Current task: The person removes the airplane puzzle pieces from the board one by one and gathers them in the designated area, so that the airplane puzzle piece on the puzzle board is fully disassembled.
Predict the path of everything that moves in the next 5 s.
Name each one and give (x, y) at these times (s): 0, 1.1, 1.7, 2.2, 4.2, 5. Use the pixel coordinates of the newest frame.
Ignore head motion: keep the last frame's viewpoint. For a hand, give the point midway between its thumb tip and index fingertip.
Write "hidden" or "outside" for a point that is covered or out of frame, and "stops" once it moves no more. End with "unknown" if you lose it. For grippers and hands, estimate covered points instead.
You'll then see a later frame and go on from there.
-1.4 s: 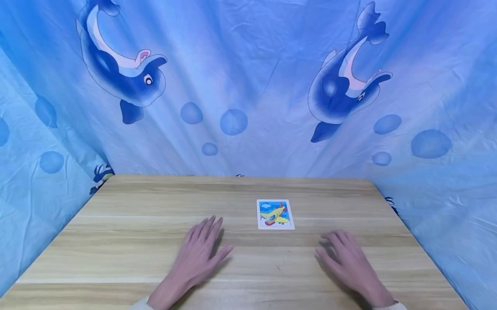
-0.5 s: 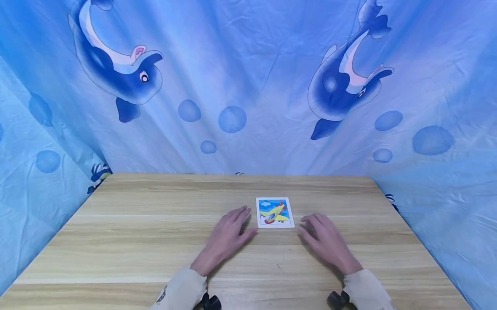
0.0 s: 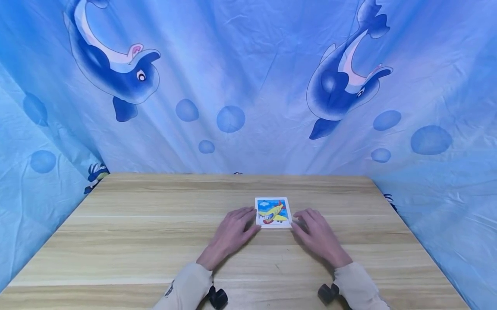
right hand: (290, 224) (273, 213) (263, 209) (258, 207) (258, 201) (257, 202)

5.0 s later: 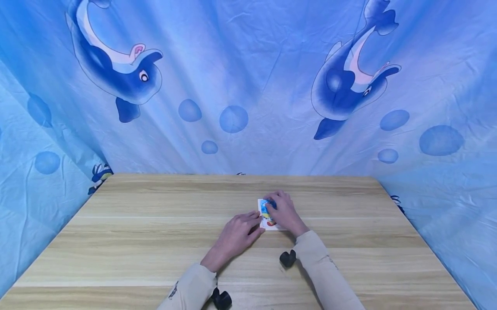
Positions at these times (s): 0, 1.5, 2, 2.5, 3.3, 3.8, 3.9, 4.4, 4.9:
blue puzzle piece with white cloud: (266, 205) (270, 203) (279, 203) (290, 204) (305, 207) (311, 208) stops
right hand: (260, 203) (266, 202) (277, 202) (288, 203) (302, 205) (309, 207) (310, 207) stops

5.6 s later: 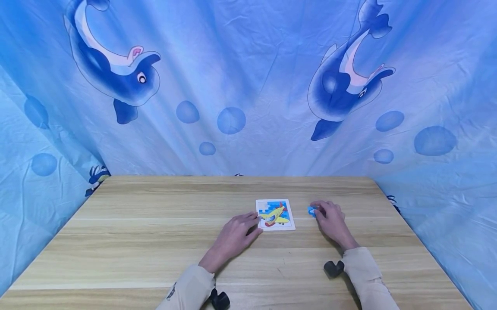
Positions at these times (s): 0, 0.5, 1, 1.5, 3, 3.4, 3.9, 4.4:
right hand: (310, 209) (312, 205) (291, 205) (273, 206) (266, 206) stops

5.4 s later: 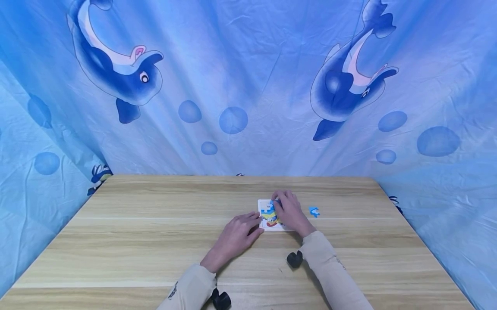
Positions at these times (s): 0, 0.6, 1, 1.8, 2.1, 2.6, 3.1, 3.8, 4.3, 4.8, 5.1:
blue sky puzzle piece: (273, 203) (275, 203) (275, 203) (283, 203) (291, 203) (303, 206) (319, 206) (332, 210) stops
right hand: (269, 202) (270, 204) (271, 203) (281, 203) (290, 204) (303, 204) (319, 205) (334, 208) stops

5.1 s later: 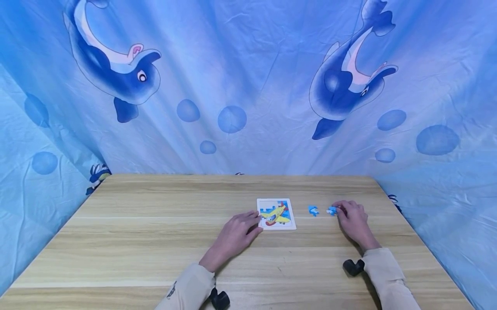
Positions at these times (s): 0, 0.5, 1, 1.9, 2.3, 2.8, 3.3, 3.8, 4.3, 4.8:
right hand: (334, 209) (334, 209) (334, 210) (326, 204) (307, 206) (291, 205) (283, 206) stops

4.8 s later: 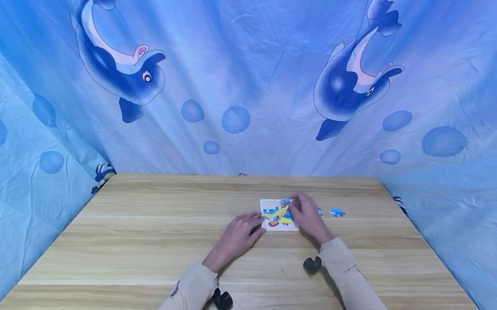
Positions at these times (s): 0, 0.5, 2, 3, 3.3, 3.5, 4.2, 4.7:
puzzle piece with red and yellow airplane tail: (286, 204) (286, 204) (310, 206) (336, 210) (344, 210) (348, 211) (356, 214) (356, 213)
right hand: (286, 203) (286, 202) (311, 203) (339, 208) (348, 209) (351, 209) (361, 213) (359, 212)

